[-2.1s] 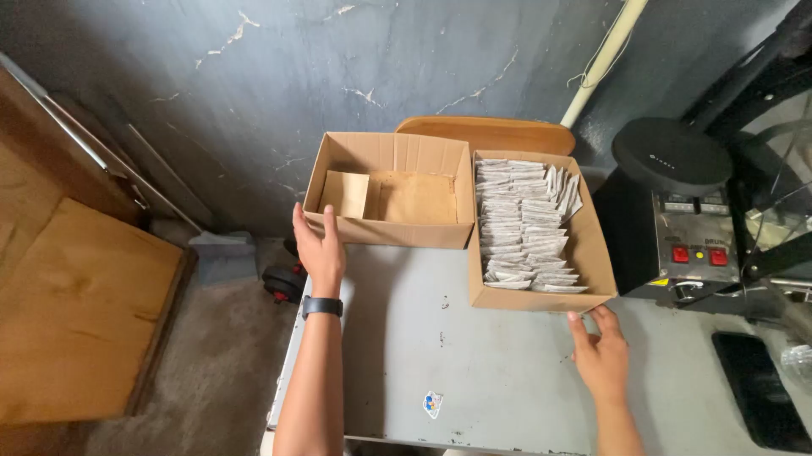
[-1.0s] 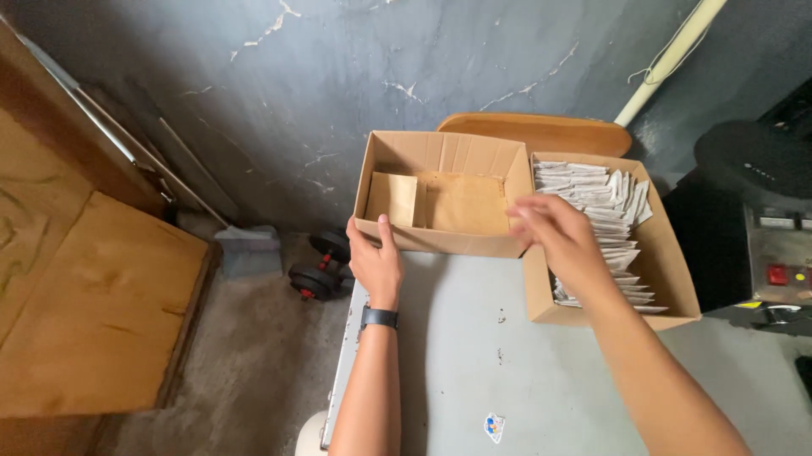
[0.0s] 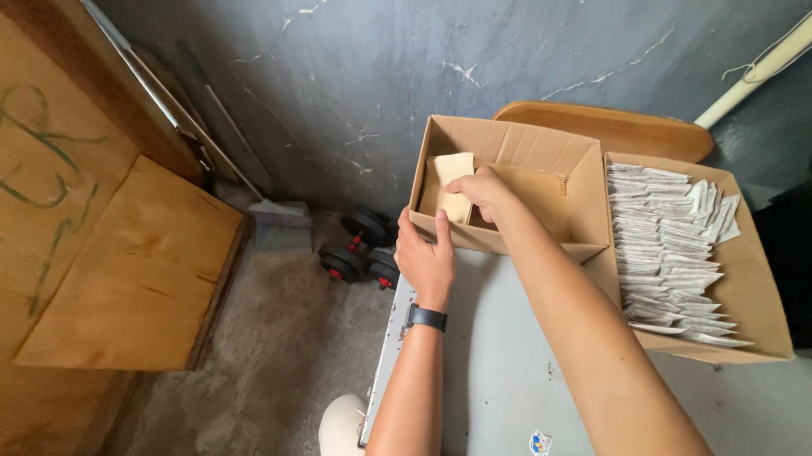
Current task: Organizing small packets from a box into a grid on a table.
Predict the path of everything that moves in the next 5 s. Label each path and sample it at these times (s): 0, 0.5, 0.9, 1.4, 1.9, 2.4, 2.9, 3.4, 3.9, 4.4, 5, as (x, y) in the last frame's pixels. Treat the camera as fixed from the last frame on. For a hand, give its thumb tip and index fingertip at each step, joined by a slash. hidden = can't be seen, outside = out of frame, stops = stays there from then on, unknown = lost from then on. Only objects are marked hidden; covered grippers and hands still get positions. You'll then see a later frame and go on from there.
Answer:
stack of brown paper envelopes: (454, 185) (516, 231) (500, 333) (552, 337) (557, 332) (552, 310) (545, 317) (551, 310) (553, 292) (549, 194) (554, 212)
left hand: (440, 212)/(410, 208) (441, 211)/(412, 210) (439, 211)/(411, 209) (516, 254)/(518, 242) (569, 312)/(562, 289) (553, 284)/(551, 247) (557, 306)/(561, 268) (569, 297)/(575, 240) (568, 266)/(541, 244) (550, 158)/(521, 187) (578, 199)/(536, 191)
right hand: (446, 192)/(465, 183) (525, 249)/(537, 226) (518, 354)/(515, 326) (544, 329)/(545, 310) (551, 323)/(559, 308) (558, 318)/(549, 312) (557, 317)/(547, 322) (560, 322)/(548, 325) (565, 325)/(560, 330) (512, 360)/(523, 336) (517, 358)/(517, 332)

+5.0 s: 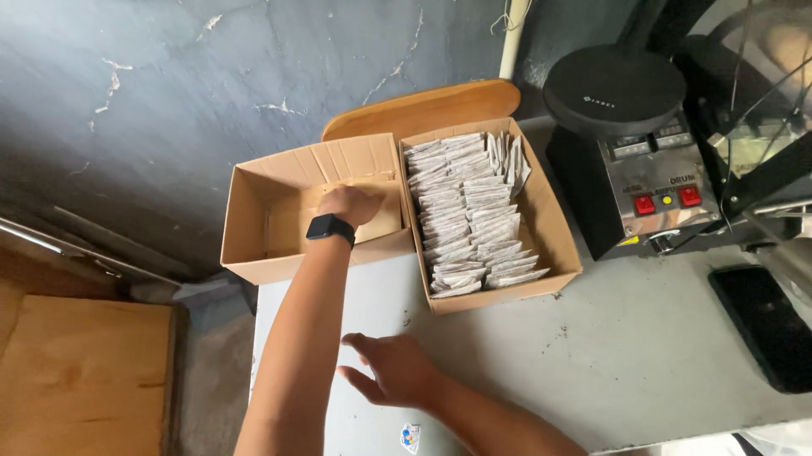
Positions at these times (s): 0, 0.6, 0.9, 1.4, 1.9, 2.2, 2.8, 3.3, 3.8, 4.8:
small white square packet: hidden hidden hidden hidden (483, 258) (464, 254) (403, 288) (395, 288) (385, 288) (378, 311)
left hand: (384, 194)/(358, 197) (296, 269)/(256, 252) (277, 273)/(219, 258) (286, 276)/(230, 257) (293, 274)/(220, 246) (292, 275)/(218, 245) (373, 302)/(369, 287) (387, 312)/(383, 295) (387, 305)/(375, 322) (374, 298)/(363, 321)
right hand: (344, 371)/(346, 344) (384, 334)/(378, 323) (458, 305)/(454, 295) (460, 280)/(465, 280) (466, 265)/(468, 256) (473, 247)/(473, 241) (411, 277)/(418, 266) (391, 305)/(401, 292) (386, 305)/(393, 310) (390, 306)/(395, 332)

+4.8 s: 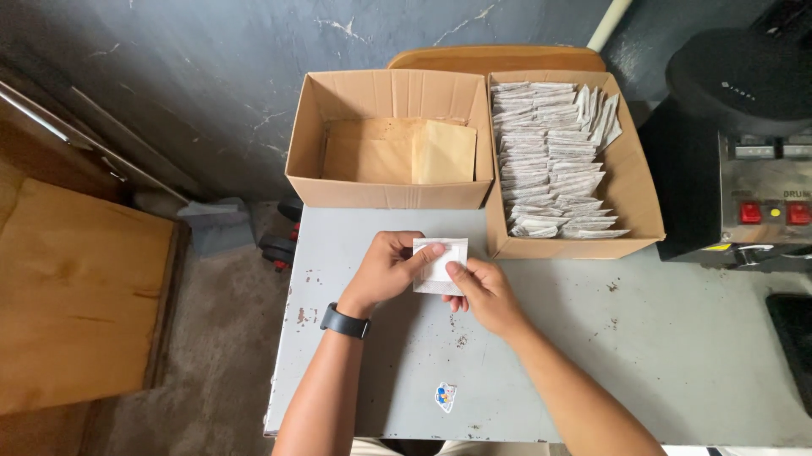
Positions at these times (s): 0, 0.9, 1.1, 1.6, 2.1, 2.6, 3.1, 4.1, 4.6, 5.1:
wide, mostly empty cardboard box: (391, 141) (391, 141) (391, 141) (409, 144) (387, 143) (400, 128) stops
cardboard box of white packets: (570, 166) (570, 166) (575, 167) (579, 164) (579, 155) (574, 152) stops
small white square packet: (440, 265) (417, 240) (407, 228) (406, 221) (391, 210) (411, 194) (391, 230) (355, 305) stops
left hand: (445, 251)/(428, 271) (414, 222)/(407, 234) (407, 216)/(400, 223) (415, 213)/(403, 216) (398, 201)/(387, 204) (417, 182)/(408, 183) (389, 212)/(380, 213) (370, 331)/(368, 324) (372, 334)/(372, 322) (395, 330)/(392, 326)
right hand: (451, 262)/(448, 290) (528, 237)/(532, 232) (535, 258)/(538, 233) (538, 246)/(539, 224) (544, 236)/(545, 214) (530, 230)/(539, 216) (533, 229)/(541, 216) (524, 238)/(539, 224) (540, 235)/(552, 222) (541, 230)/(559, 220)

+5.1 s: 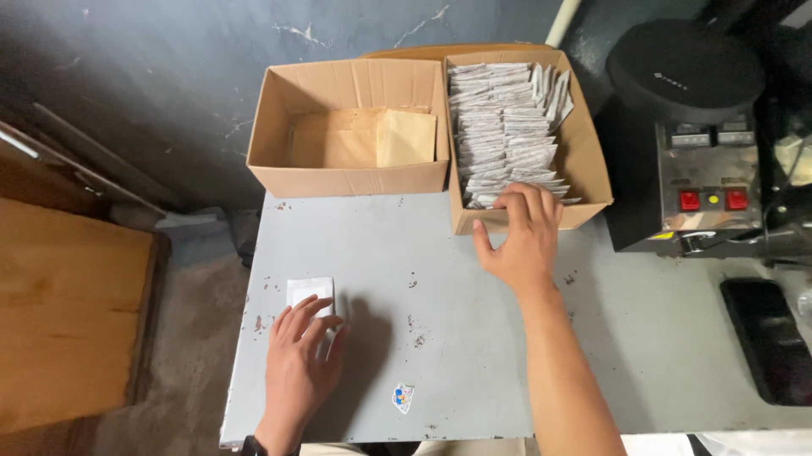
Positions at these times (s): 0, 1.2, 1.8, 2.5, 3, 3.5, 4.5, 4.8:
small white square packet: hidden (483, 197) (414, 257) (402, 234) (398, 253) (398, 255) (387, 250) (388, 245)
left hand: (344, 328)/(340, 324) (357, 239)/(352, 242) (401, 274)/(404, 251) (394, 259)/(389, 269) (401, 260)/(386, 295) (386, 260)/(370, 295) (367, 243)/(371, 257) (381, 256)/(379, 251)
right hand: (482, 222)/(498, 210) (491, 201)/(482, 197) (426, 249)/(435, 237) (401, 257)/(404, 277) (403, 257)/(400, 289) (406, 255)/(407, 283) (398, 272)/(400, 249) (400, 270)/(398, 244)

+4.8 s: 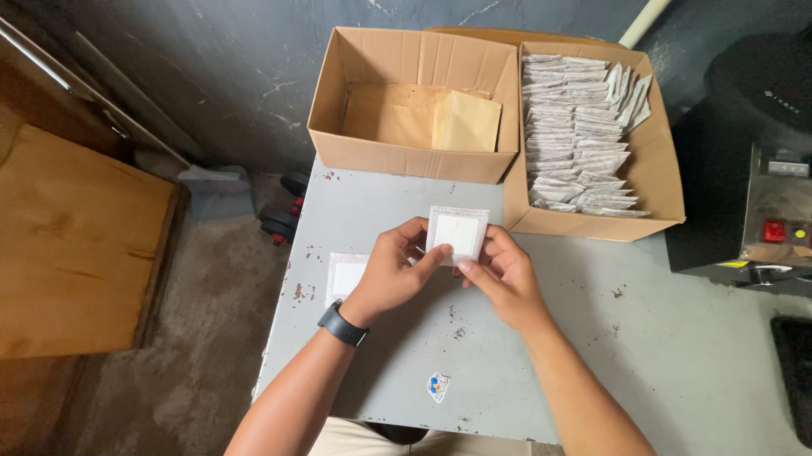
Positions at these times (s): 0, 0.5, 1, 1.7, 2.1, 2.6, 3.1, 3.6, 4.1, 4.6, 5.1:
small white square packet: (455, 236) (460, 241) (463, 252) (451, 269) (457, 268) (465, 265) (479, 264) (494, 254) (481, 234) (476, 237) (459, 218)
left hand: (449, 245)/(447, 240) (457, 261)/(451, 246) (445, 242)/(437, 266) (453, 247)/(449, 250) (448, 242)/(452, 255) (442, 244)/(443, 248) (454, 266)/(451, 264) (464, 282)/(461, 280) (458, 261)/(452, 260) (461, 257)/(459, 256) (447, 242)/(444, 244)
right hand: (462, 262)/(462, 235) (466, 250)/(464, 245) (483, 240)/(479, 263) (465, 262)/(469, 285) (481, 248)/(476, 265) (490, 242)/(483, 260) (493, 243)/(487, 249) (508, 229)/(503, 234) (471, 247)/(483, 236) (463, 261)/(473, 249) (478, 245)/(467, 245)

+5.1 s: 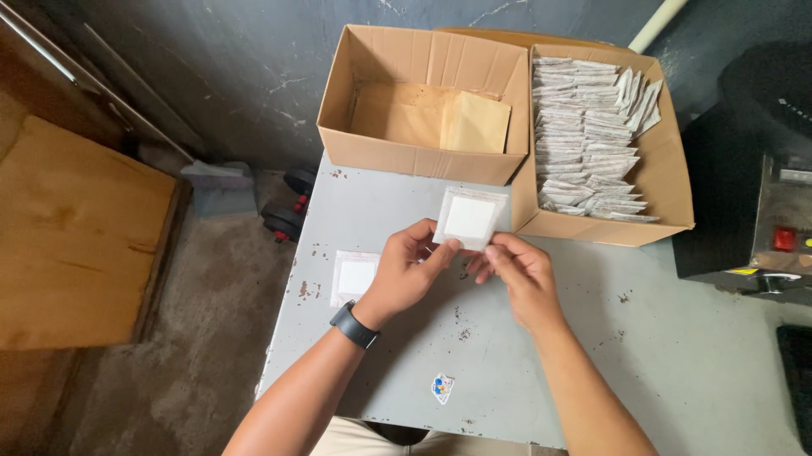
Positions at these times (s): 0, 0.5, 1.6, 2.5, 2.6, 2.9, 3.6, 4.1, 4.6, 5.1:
small white square packet: (469, 219) (476, 228) (476, 254) (452, 275) (452, 275) (459, 263) (475, 236) (472, 240) stops
left hand: (457, 243)/(454, 245) (472, 256)/(466, 266) (460, 251)/(459, 277) (457, 243)/(454, 263) (459, 246)/(456, 262) (462, 262)/(459, 246) (467, 258)/(459, 256) (458, 248)/(452, 254) (451, 238)/(453, 262) (454, 243)/(454, 260)
right hand: (488, 246)/(476, 247) (476, 249)/(474, 265) (493, 238)/(484, 263) (468, 266)/(477, 297) (469, 266)/(478, 297) (481, 255)/(485, 286) (479, 250)/(474, 270) (478, 253)/(474, 275) stops

